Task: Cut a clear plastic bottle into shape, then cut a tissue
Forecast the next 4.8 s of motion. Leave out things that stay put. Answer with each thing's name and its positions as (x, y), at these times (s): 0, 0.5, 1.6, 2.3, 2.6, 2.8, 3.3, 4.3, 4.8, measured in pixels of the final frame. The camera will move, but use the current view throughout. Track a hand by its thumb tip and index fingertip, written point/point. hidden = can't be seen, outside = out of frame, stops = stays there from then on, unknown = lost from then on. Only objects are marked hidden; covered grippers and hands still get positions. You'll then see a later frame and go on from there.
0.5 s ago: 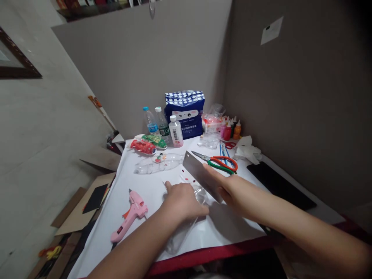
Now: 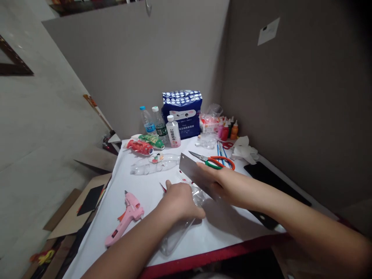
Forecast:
steel cleaver with black handle: (206, 181) (223, 199) (216, 195) (220, 199) (213, 187) (203, 180) (211, 187) (210, 190) (199, 181)
right hand: (218, 187)/(199, 164) (237, 204)/(212, 174) (236, 211)/(214, 177) (241, 213)/(219, 179) (226, 195)/(206, 169) (215, 186)/(200, 163) (227, 199)/(206, 169) (245, 219)/(204, 178) (219, 196)/(194, 165)

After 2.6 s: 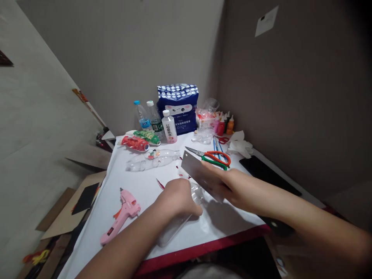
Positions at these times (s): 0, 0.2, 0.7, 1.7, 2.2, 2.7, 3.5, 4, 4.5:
steel cleaver with black handle: (210, 181) (200, 175) (209, 181) (207, 184) (196, 175) (199, 179) (197, 177) (206, 182) hidden
right hand: (223, 188)/(203, 163) (212, 181)/(197, 157) (224, 192)/(203, 164) (241, 211)/(202, 172) (216, 190)/(191, 160) (223, 194)/(192, 164) (220, 190)/(190, 161) (229, 194)/(198, 165) unknown

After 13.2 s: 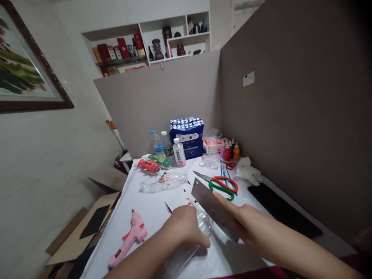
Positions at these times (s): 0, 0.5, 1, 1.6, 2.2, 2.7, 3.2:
steel cleaver with black handle: (221, 214) (230, 197) (234, 196) (230, 194) (227, 194) (226, 193) hidden
clear plastic bottle, uncapped and unlabeled: (185, 250) (187, 246) (188, 249) (187, 247) (201, 229) (203, 224) (203, 226)
left hand: (209, 247)/(195, 227) (211, 246)/(197, 229) (212, 246)/(197, 229) (212, 245)/(197, 227) (207, 244)/(194, 228) (207, 237)/(195, 226) (204, 243)/(193, 228)
right hand: (238, 226)/(214, 192) (234, 196)/(232, 177) (238, 196)/(236, 175) (235, 195)/(234, 175) (232, 193)/(234, 177) (230, 195)/(233, 181) unknown

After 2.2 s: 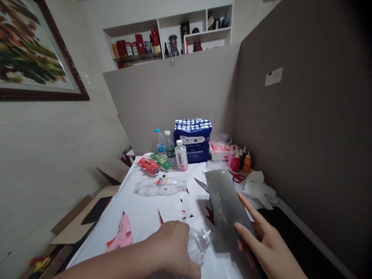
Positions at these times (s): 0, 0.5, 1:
left hand: (195, 278)/(184, 249) (196, 270)/(185, 248) (191, 276)/(182, 250)

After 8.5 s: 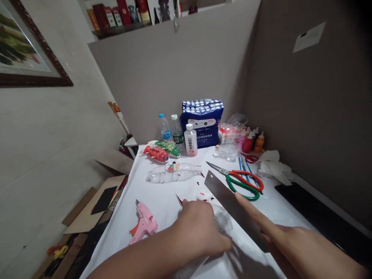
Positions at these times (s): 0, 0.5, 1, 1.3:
left hand: (230, 241)/(212, 224) (228, 234)/(206, 220) stops

